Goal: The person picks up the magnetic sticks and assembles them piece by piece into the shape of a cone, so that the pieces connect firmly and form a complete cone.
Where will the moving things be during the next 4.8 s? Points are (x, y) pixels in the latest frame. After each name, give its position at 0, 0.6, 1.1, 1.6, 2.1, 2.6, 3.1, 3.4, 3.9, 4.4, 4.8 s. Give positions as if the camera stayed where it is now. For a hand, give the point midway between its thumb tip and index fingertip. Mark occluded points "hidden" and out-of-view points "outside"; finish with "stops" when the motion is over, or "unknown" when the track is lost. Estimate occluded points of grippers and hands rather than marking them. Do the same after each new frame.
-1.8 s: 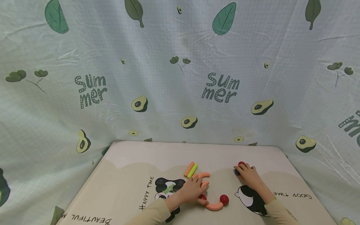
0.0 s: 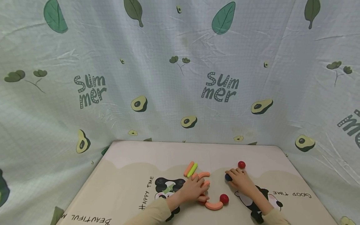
blue magnetic ball: (228, 177) (222, 179) (218, 180) (215, 181) (214, 181) (212, 183) stops
left hand: (206, 192) (206, 192) (206, 193) (206, 193) (206, 194) (204, 196) (203, 200) stops
right hand: (224, 177) (218, 179) (214, 181) (211, 182) (210, 182) (208, 183) (207, 184) (206, 183) (209, 181) (209, 177) (206, 173)

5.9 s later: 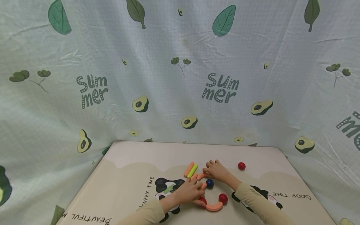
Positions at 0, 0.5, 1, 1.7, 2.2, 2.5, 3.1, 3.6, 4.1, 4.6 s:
curved orange magnetic stick: (204, 175) (206, 174) (205, 174) (208, 174) (211, 175) (212, 176) (215, 179) (216, 180) (217, 182) (217, 183)
left hand: (202, 200) (201, 200) (201, 200) (203, 198) (206, 194) (209, 194) stops
right hand: (202, 174) (205, 173) (203, 174) (206, 174) (209, 177) (211, 178) (214, 180) stops

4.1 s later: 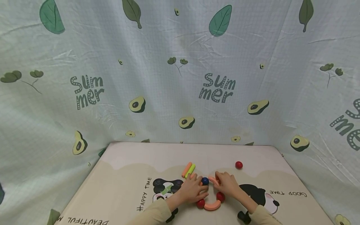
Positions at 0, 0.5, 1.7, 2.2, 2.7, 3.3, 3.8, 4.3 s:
blue magnetic ball: (205, 181) (205, 181) (206, 181) (206, 182) (207, 183) (211, 179) stops
curved orange magnetic stick: (215, 181) (215, 182) (218, 186) (218, 186) (217, 190) (219, 187) stops
curved orange magnetic stick: (213, 207) (213, 207) (213, 207) (213, 208) (211, 209) (208, 202) stops
red magnetic ball: (201, 204) (201, 204) (201, 204) (201, 204) (200, 204) (200, 193) (200, 190) (199, 190)
left hand: (206, 191) (206, 191) (207, 191) (204, 195) (200, 204) (199, 193) (199, 190) (193, 186)

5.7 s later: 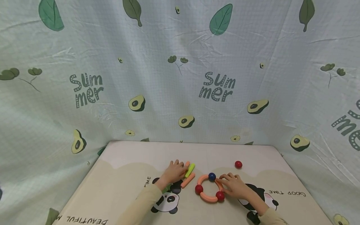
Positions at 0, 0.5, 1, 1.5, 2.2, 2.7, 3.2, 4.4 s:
straight orange magnetic stick: (186, 166) (183, 166) (184, 166) (185, 163) (193, 160) (201, 164) (208, 165) (213, 166)
left hand: (184, 171) (182, 169) (180, 167) (180, 164) (191, 160) (200, 162) (207, 162) (212, 164)
right hand: (217, 185) (217, 185) (218, 190) (218, 197) stops

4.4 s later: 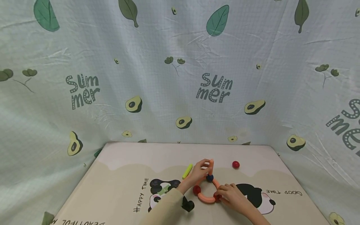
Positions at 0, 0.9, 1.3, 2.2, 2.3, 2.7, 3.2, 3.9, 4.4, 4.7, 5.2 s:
left hand: (210, 165) (203, 168) (191, 167) (186, 170) (186, 170) (188, 171) (186, 173) (183, 170) (181, 170) (180, 170) (186, 173)

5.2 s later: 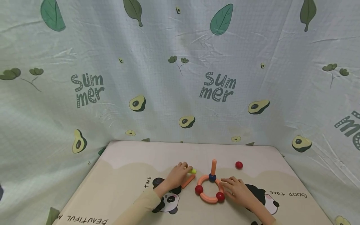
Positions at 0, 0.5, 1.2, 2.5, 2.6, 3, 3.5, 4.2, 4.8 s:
straight yellow-green magnetic stick: (192, 171) (196, 174) (199, 176) stops
left hand: (188, 172) (193, 174) (200, 177) (199, 177) (199, 178) (199, 178) (198, 179) (191, 178) (189, 176)

